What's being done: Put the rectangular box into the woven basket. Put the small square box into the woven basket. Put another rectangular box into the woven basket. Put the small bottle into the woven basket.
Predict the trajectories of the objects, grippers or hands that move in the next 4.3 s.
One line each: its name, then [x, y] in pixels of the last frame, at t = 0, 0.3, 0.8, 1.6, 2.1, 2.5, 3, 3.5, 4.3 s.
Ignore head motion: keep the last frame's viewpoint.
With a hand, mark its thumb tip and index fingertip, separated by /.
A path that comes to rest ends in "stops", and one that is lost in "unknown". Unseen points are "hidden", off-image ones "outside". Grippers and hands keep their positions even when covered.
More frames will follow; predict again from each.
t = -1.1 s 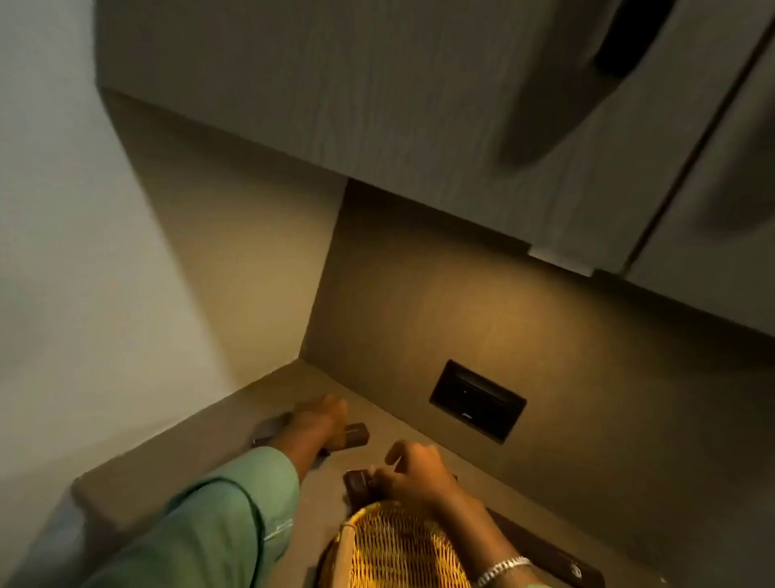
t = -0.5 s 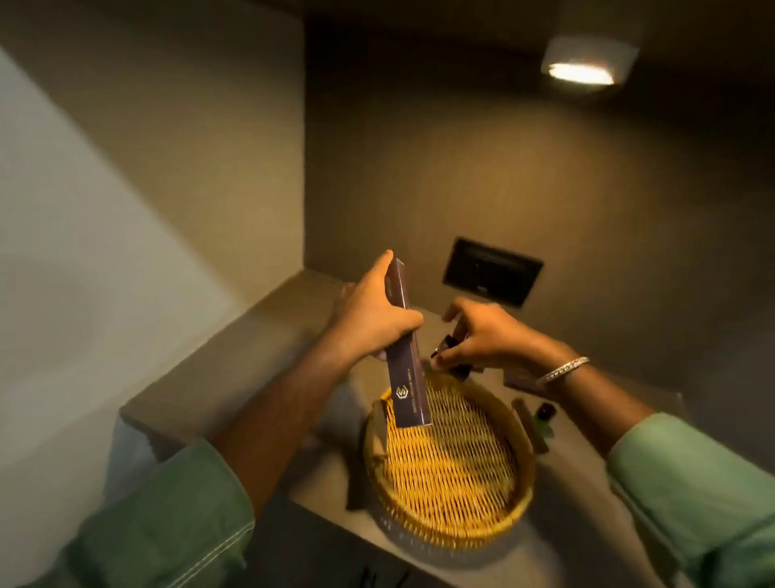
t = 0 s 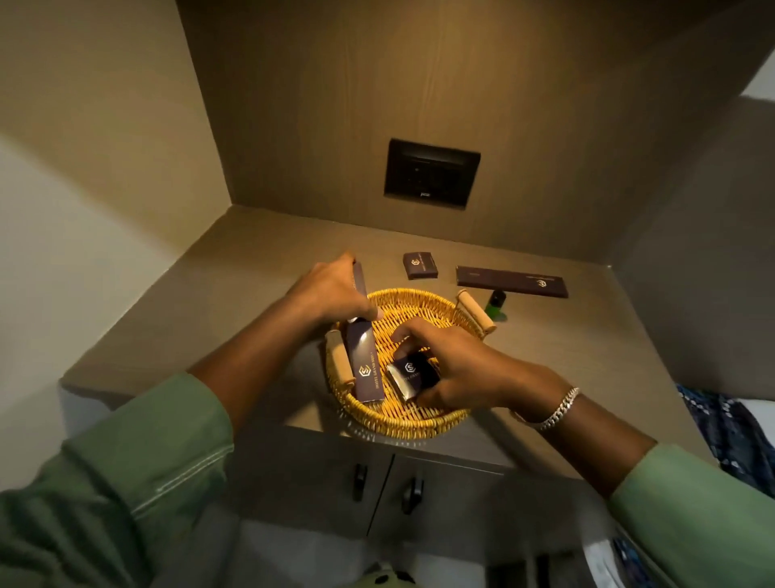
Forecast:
long dark brown box: [362, 337] [361, 347] [362, 339] [375, 314] stops
small square brown box: [412, 375] [420, 392] [418, 385] stops
small square brown box: [420, 264] [420, 264] [416, 262] [397, 317] [399, 330] [399, 340] stops
long dark brown box: [511, 281] [511, 281] [511, 281] [511, 281] [519, 278] [521, 197] [435, 284] [446, 318] [449, 331]
small green bottle with black cap: [495, 306] [495, 306] [495, 306] [495, 306] [495, 306] [495, 306] [512, 262] [501, 241] [435, 271]
left hand: [385, 317]/[359, 267] [385, 321]/[354, 269] [376, 324]/[333, 278] [470, 205]/[462, 181] [516, 287]/[520, 278] [532, 202]/[517, 180] [453, 273]/[423, 209] [462, 301]/[443, 258] [428, 344]/[411, 335]
right hand: [420, 400]/[392, 338] [434, 417]/[393, 353] [422, 267]/[408, 251] [379, 325]/[403, 326] [468, 321]/[473, 305] [518, 301]/[525, 272] [494, 273]/[499, 261] [490, 242]/[498, 227] [431, 278]/[429, 263]

